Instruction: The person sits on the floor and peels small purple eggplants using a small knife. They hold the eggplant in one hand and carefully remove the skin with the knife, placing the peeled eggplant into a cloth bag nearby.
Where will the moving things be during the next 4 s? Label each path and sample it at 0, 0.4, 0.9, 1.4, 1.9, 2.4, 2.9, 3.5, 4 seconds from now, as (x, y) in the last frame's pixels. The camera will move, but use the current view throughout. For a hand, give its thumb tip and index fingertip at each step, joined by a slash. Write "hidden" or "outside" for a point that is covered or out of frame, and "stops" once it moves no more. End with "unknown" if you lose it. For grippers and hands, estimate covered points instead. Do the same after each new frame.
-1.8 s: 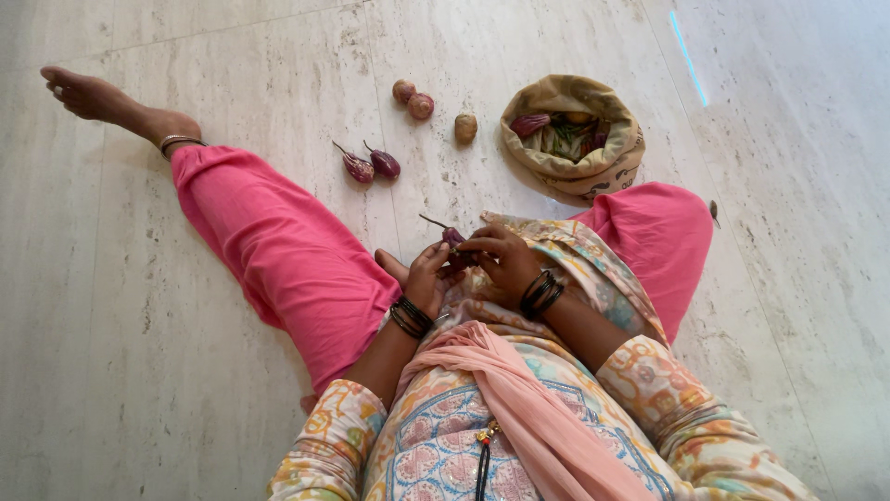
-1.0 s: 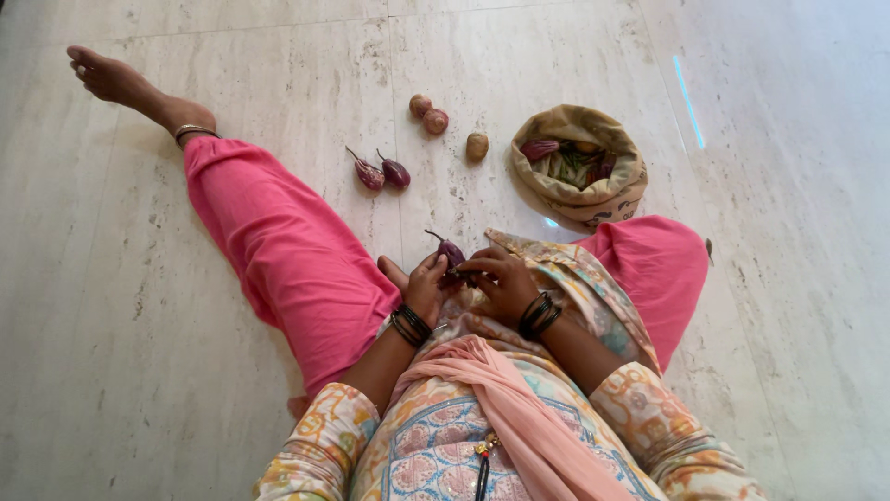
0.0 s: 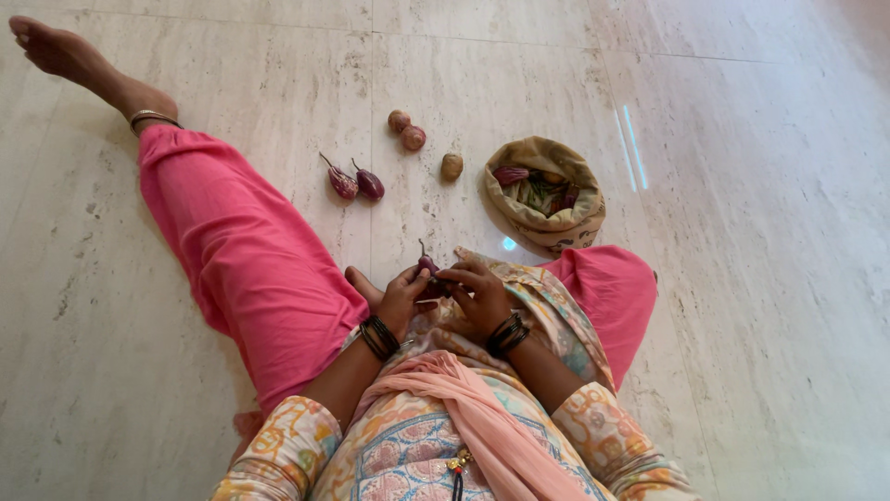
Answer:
small dark purple eggplant: (430, 274) (433, 277) (443, 288) (425, 279) (426, 279) (438, 286) (445, 286) (441, 273) (363, 214)
small dark scraping tool: (444, 284) (447, 274) (449, 273) (439, 287) (444, 285) (449, 273) (454, 270) (456, 265) (555, 205)
left hand: (425, 272)/(436, 272) (423, 273)/(430, 263) (434, 275)/(446, 281) (418, 268)/(429, 269) (419, 271)/(431, 271) (428, 270)/(440, 278) (434, 269)/(448, 277) (432, 259)/(443, 262) (372, 201)/(361, 204)
right hand: (453, 287)/(442, 272) (455, 282)/(448, 265) (459, 277)/(452, 262) (446, 290)/(436, 275) (452, 287)/(442, 272) (457, 278)/(449, 262) (464, 274)/(454, 258) (465, 267)/(457, 250) (560, 207)/(561, 190)

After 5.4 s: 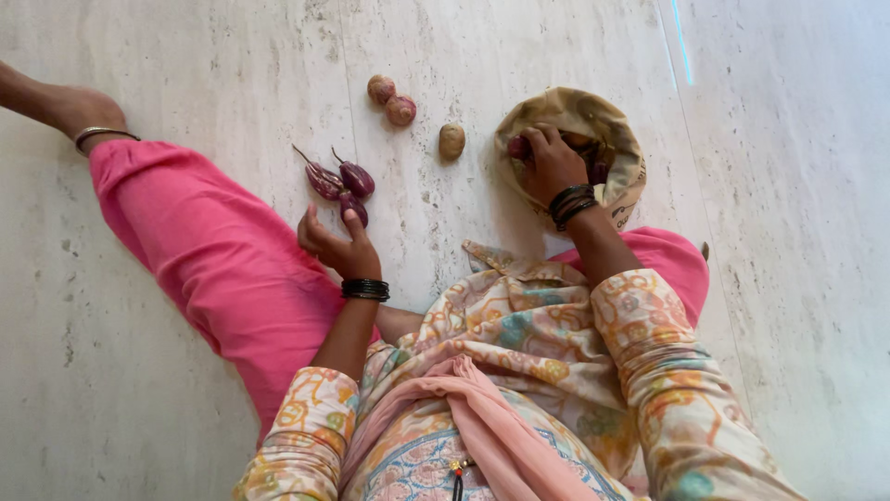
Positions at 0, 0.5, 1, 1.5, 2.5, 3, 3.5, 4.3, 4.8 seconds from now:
small streaked purple eggplant: (521, 146) (492, 248) (502, 232) (500, 218) (417, 285) (433, 295) (451, 306) (440, 302) (423, 291)
small dark scraping tool: hidden (499, 219) (530, 209) (519, 226) (432, 311) (448, 306) (461, 288) (455, 297) (436, 314)
left hand: (348, 210)/(310, 206) (463, 244)/(444, 223) (500, 253)/(509, 228) (494, 220)/(488, 205) (408, 283)/(419, 278) (422, 289)/(433, 281) (438, 292)/(450, 288) (425, 284)/(439, 283) (410, 279)/(422, 280)
right hand: (526, 159)/(523, 133) (498, 222)/(491, 209) (523, 222)/(536, 181) (515, 236)/(526, 208) (433, 326)/(429, 307) (452, 308)/(449, 296) (464, 297)/(458, 277) (456, 297)/(453, 283) (449, 317)/(443, 307)

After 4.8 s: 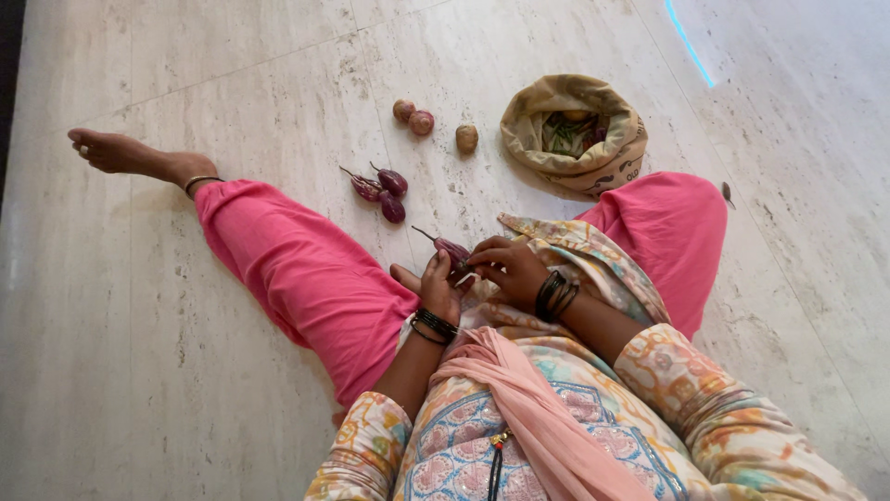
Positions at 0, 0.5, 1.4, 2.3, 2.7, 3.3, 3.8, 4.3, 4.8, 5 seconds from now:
small streaked purple eggplant: (453, 255) (474, 268) (457, 262) (449, 258) (480, 268) (462, 258) (449, 265) (467, 265) (476, 263) (474, 261)
small dark scraping tool: (466, 269) (480, 254) (472, 262) (467, 264) (482, 250) (477, 259) (465, 269) (478, 255) (488, 252) (488, 251)
left hand: (442, 252)/(453, 252) (462, 255)/(474, 254) (447, 255)/(458, 251) (438, 253)/(448, 251) (470, 260)/(481, 258) (456, 253)/(463, 249) (442, 253)/(451, 255) (459, 254)/(470, 254) (469, 259)/(478, 254) (466, 258)/(474, 250)
right hand: (478, 270)/(472, 262) (483, 255)/(479, 246) (479, 262)/(469, 253) (475, 269)/(460, 254) (483, 248)/(479, 234) (480, 255)/(474, 247) (477, 272)/(463, 261) (481, 255)/(472, 242) (488, 251)/(480, 240) (487, 252)/(479, 240)

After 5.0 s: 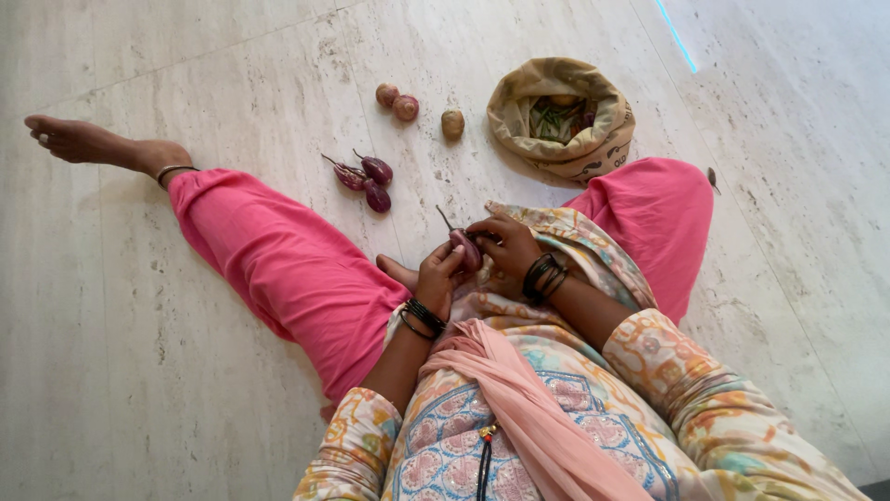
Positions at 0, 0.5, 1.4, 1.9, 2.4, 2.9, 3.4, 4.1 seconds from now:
small streaked purple eggplant: (466, 250) (454, 240) (461, 250) (448, 251) (443, 249) (447, 255) (474, 258) (466, 261)
small dark scraping tool: (480, 241) (469, 245) (466, 234) (457, 240) (458, 255) (465, 258) (476, 240) (471, 245)
left hand: (457, 248)/(466, 239) (445, 241)/(454, 236) (454, 246)/(464, 240) (439, 241)/(452, 242) (434, 242)/(445, 242) (440, 251)/(450, 247) (463, 247)/(473, 256) (458, 249)/(469, 247)
right hand: (479, 241)/(471, 230) (472, 241)/(464, 231) (469, 235)/(465, 221) (463, 244)/(457, 232) (463, 259)/(456, 249) (468, 258)/(463, 248) (477, 243)/(472, 231) (472, 245)/(465, 232)

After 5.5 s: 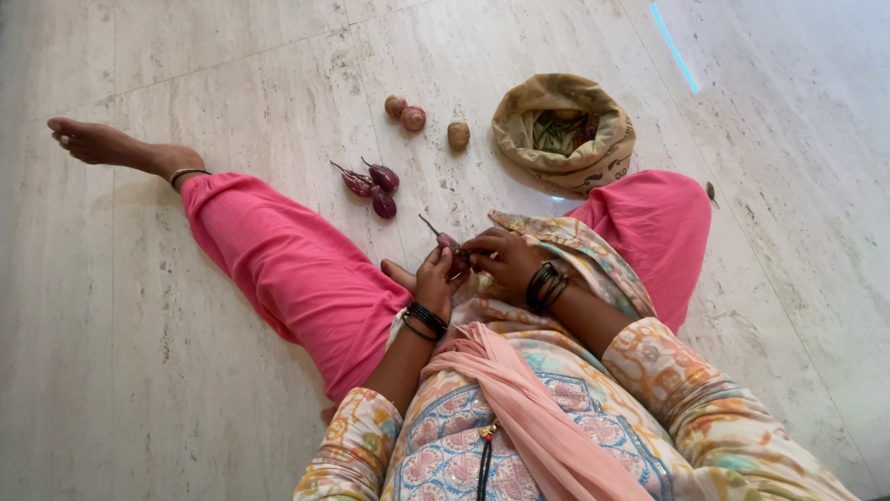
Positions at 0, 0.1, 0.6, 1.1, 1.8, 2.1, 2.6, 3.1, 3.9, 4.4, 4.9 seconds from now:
small streaked purple eggplant: (452, 255) (446, 255) (450, 252) (474, 262) (474, 257) (447, 252) (454, 249) (473, 257) (464, 254) (466, 256) (443, 250)
small dark scraping tool: (467, 256) (461, 259) (465, 254) (475, 243) (475, 239) (463, 252) (469, 244) (477, 237) (469, 239) (472, 240) (460, 257)
left hand: (447, 250)/(455, 245) (442, 246)/(450, 245) (441, 247)/(451, 244) (467, 254)/(478, 250) (465, 255)/(474, 247) (438, 246)/(448, 243) (447, 247)/(450, 232) (463, 250)/(474, 243) (458, 249)/(465, 243) (461, 247)/(470, 247) (439, 243)/(448, 241)
right hand: (473, 258)/(465, 247) (471, 263)/(461, 253) (474, 256)/(466, 246) (481, 246)/(475, 232) (481, 243)/(476, 230) (471, 256)/(464, 244) (473, 248)/(467, 235) (482, 239)/(477, 227) (480, 244)/(471, 229) (479, 245)/(470, 232) (472, 258)/(461, 248)

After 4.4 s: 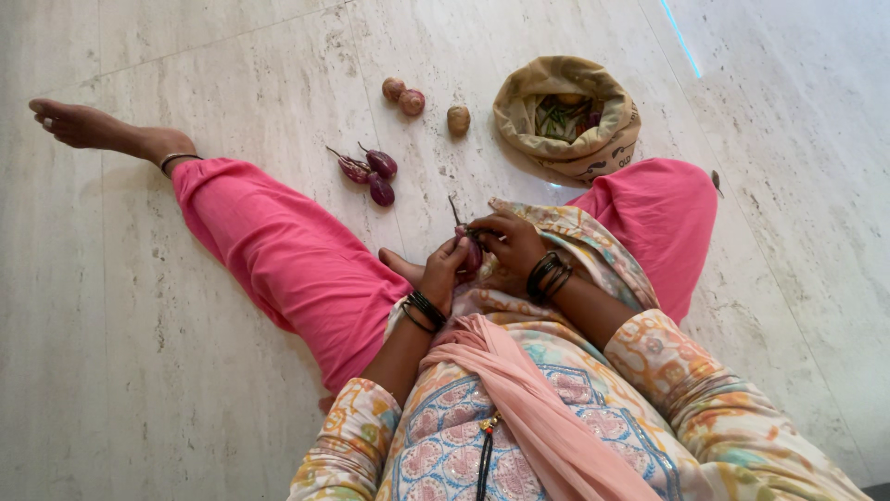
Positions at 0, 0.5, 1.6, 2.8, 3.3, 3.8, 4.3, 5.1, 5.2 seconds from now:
small streaked purple eggplant: (469, 249) (445, 243) (453, 240) (474, 252) (457, 243) (442, 239) (468, 249) (462, 251) (453, 248)
small dark scraping tool: (474, 232) (463, 250) (471, 242) (478, 232) (471, 245) (459, 249) (474, 238) (472, 252) (468, 263)
left hand: (463, 239)/(473, 240) (441, 235)/(450, 234) (448, 238)/(456, 232) (464, 243)/(475, 242) (450, 237)/(461, 235) (438, 235)/(446, 231) (463, 244)/(473, 237) (458, 249)/(464, 242) (450, 243)/(456, 241)
right hand: (481, 238)/(473, 225) (474, 251)/(463, 241) (477, 243)/(468, 231) (482, 234)/(476, 221) (477, 246)/(469, 234) (473, 254)/(460, 244) (482, 241)/(474, 228) (481, 254)/(471, 242) (481, 264)/(467, 254)

